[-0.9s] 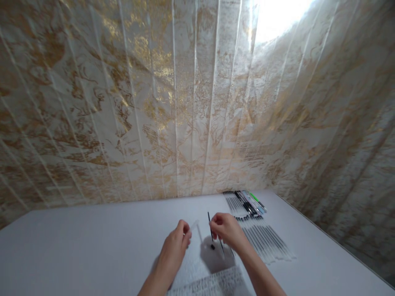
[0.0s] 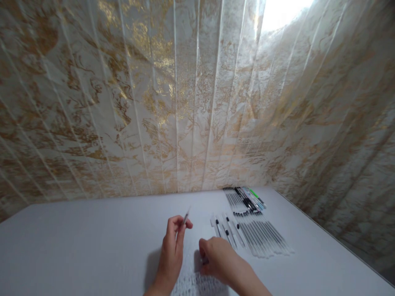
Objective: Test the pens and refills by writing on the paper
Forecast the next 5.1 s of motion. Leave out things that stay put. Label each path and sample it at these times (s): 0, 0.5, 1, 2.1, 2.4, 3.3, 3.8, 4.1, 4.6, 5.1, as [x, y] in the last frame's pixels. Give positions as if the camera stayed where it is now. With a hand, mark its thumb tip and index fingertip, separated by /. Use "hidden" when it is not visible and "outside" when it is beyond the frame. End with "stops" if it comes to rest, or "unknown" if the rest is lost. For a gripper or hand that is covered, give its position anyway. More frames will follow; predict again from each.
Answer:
clear pen barrel: [184, 220] [186, 232] stops
black ink refill: [183, 223] [184, 234] hidden hidden hidden hidden hidden hidden hidden hidden
small black pen end plug: [204, 260] [202, 224] [203, 221] [198, 230] [200, 233] [199, 231] [199, 229] [199, 231] stops
left hand: [184, 224]/[186, 225] [184, 236]/[187, 234] [185, 238]/[190, 234] stops
right hand: [205, 262]/[201, 254] [202, 226]/[202, 226] [203, 225]/[204, 225] [199, 229]/[201, 237] [199, 223]/[208, 249] [200, 224]/[203, 237] [199, 225]/[203, 239] [199, 224]/[205, 241] stops

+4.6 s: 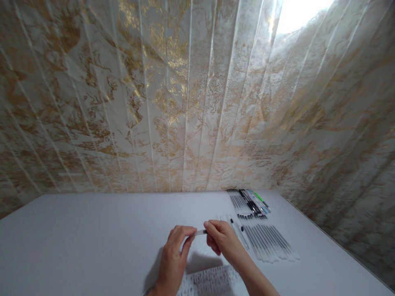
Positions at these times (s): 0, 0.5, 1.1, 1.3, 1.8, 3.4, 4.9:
clear pen barrel: [195, 234] [193, 233] [226, 251] [263, 269] [262, 287] [271, 279] [284, 230]
small black pen end plug: [206, 232] [204, 230] [245, 247] [288, 270] [286, 287] [301, 294] [275, 217]
sheet of paper with handwriting: [206, 283] [206, 283] [206, 283] outside outside [219, 281] hidden
left hand: [193, 236]/[197, 236] [192, 235]/[196, 235] [216, 264]/[214, 246] outside/[231, 290] outside [214, 235]/[219, 230] unknown
right hand: [205, 221]/[210, 241] [203, 221]/[210, 243] [214, 256]/[209, 259] [239, 267]/[239, 272] [240, 283]/[243, 293] [254, 267]/[247, 268] [293, 234]/[284, 230]

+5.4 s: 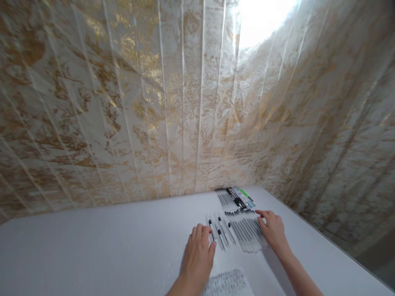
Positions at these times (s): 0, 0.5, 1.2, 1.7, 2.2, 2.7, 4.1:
clear pen barrel: [208, 228] [190, 238] [181, 226] [183, 228] [180, 226] [182, 225] [186, 226]
black ink refill: [212, 235] [212, 232] [199, 223] [194, 214] [178, 228] [179, 227] hidden
small black pen end plug: [210, 222] [210, 222] [210, 222] [210, 222] [197, 223] [191, 213] [195, 219]
left hand: [210, 244]/[213, 238] [180, 248]/[183, 241] [174, 233]/[181, 228] [178, 233]/[186, 232] [176, 231]/[183, 230] [177, 232]/[183, 228] [180, 232]/[187, 227]
right hand: [260, 217]/[256, 213] [212, 228]/[212, 227] [202, 223]/[200, 226] [198, 210]/[197, 213] [200, 224]/[194, 228] [194, 212]/[193, 213] [196, 214]/[196, 221]

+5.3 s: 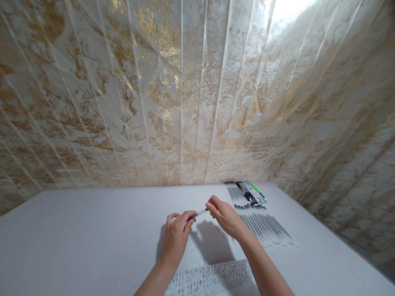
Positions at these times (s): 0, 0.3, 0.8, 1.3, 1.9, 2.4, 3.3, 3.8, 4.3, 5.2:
clear pen barrel: [196, 215] [196, 216] [196, 215] [204, 213] [254, 259] [248, 252] [248, 252] [250, 252] [251, 248] [255, 247]
small black pen end plug: [207, 209] [208, 209] [207, 209] [217, 203] [275, 263] [266, 250] [265, 250] [267, 250] [270, 247] [278, 252]
clear pen cap: hidden hidden hidden hidden [221, 228] [221, 228] [221, 228] [221, 228] [221, 228] [219, 241]
sheet of paper with handwriting: [209, 281] [209, 281] [209, 281] [209, 281] [196, 275] [194, 273] [194, 274] [194, 274] [195, 275] [198, 272]
left hand: [192, 221]/[197, 215] [192, 221]/[197, 216] [193, 221]/[198, 216] [199, 218]/[199, 207] outside/[217, 259] outside/[218, 261] outside/[217, 260] outside/[218, 259] outside/[218, 260] [216, 243]/[225, 242]
right hand: [206, 204]/[208, 214] [207, 202]/[210, 215] [207, 205]/[210, 216] [200, 207]/[203, 217] [238, 256]/[237, 257] [232, 252]/[234, 260] [232, 251]/[234, 260] [233, 252]/[236, 262] [234, 245]/[236, 255] [240, 243]/[236, 246]

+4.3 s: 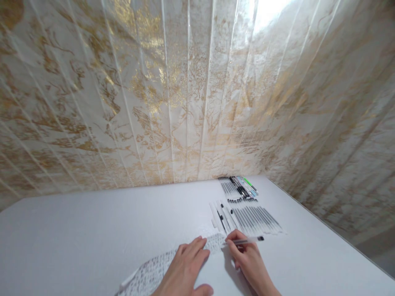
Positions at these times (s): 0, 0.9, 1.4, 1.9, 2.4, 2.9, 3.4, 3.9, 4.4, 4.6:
clear pen barrel: [243, 241] [247, 239] [246, 242] [276, 201] [269, 219] hidden hidden hidden hidden hidden
small black pen end plug: [260, 238] [268, 243] [268, 241] [271, 184] hidden hidden hidden hidden hidden hidden
clear pen barrel: [217, 217] [217, 217] [217, 217] [217, 217] [217, 217] [206, 218] [169, 223] [187, 227] stops
black ink refill: [222, 221] [222, 221] [222, 221] [222, 221] [222, 221] [222, 221] [219, 218] [216, 221] [206, 207] [195, 222]
clear pen cap: [214, 224] [212, 236] [219, 243] hidden hidden hidden hidden hidden hidden hidden
sheet of paper with handwriting: [188, 271] [191, 269] [191, 269] [198, 269] [194, 273] [186, 280] stops
left hand: [208, 291]/[212, 255] [210, 239]/[218, 237] [220, 245]/[225, 246] [227, 277]/[228, 250] unknown
right hand: [227, 239]/[229, 249] [232, 237]/[229, 240] [230, 245]/[227, 248] [275, 210]/[269, 205] [270, 211]/[266, 211] [213, 226]/[213, 227] [226, 223]/[224, 222] [226, 224]/[222, 225] [199, 215]/[202, 217] [201, 221]/[198, 216]

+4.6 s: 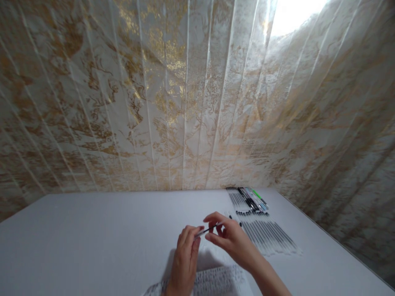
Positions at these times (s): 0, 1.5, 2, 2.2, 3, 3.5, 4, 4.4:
small black pen end plug: hidden [217, 232] [214, 234] [211, 236] [209, 234] stops
left hand: [198, 237]/[205, 229] [200, 240]/[207, 233] [202, 240]/[209, 236] [202, 241]/[208, 238] [203, 239]/[208, 239] [202, 238]/[207, 236] stops
right hand: [211, 230]/[209, 225] [215, 235]/[207, 235] [213, 236]/[205, 238] [215, 238]/[208, 240] [206, 226]/[212, 243] [207, 229]/[211, 240] [207, 229]/[209, 238] [210, 231]/[211, 238]

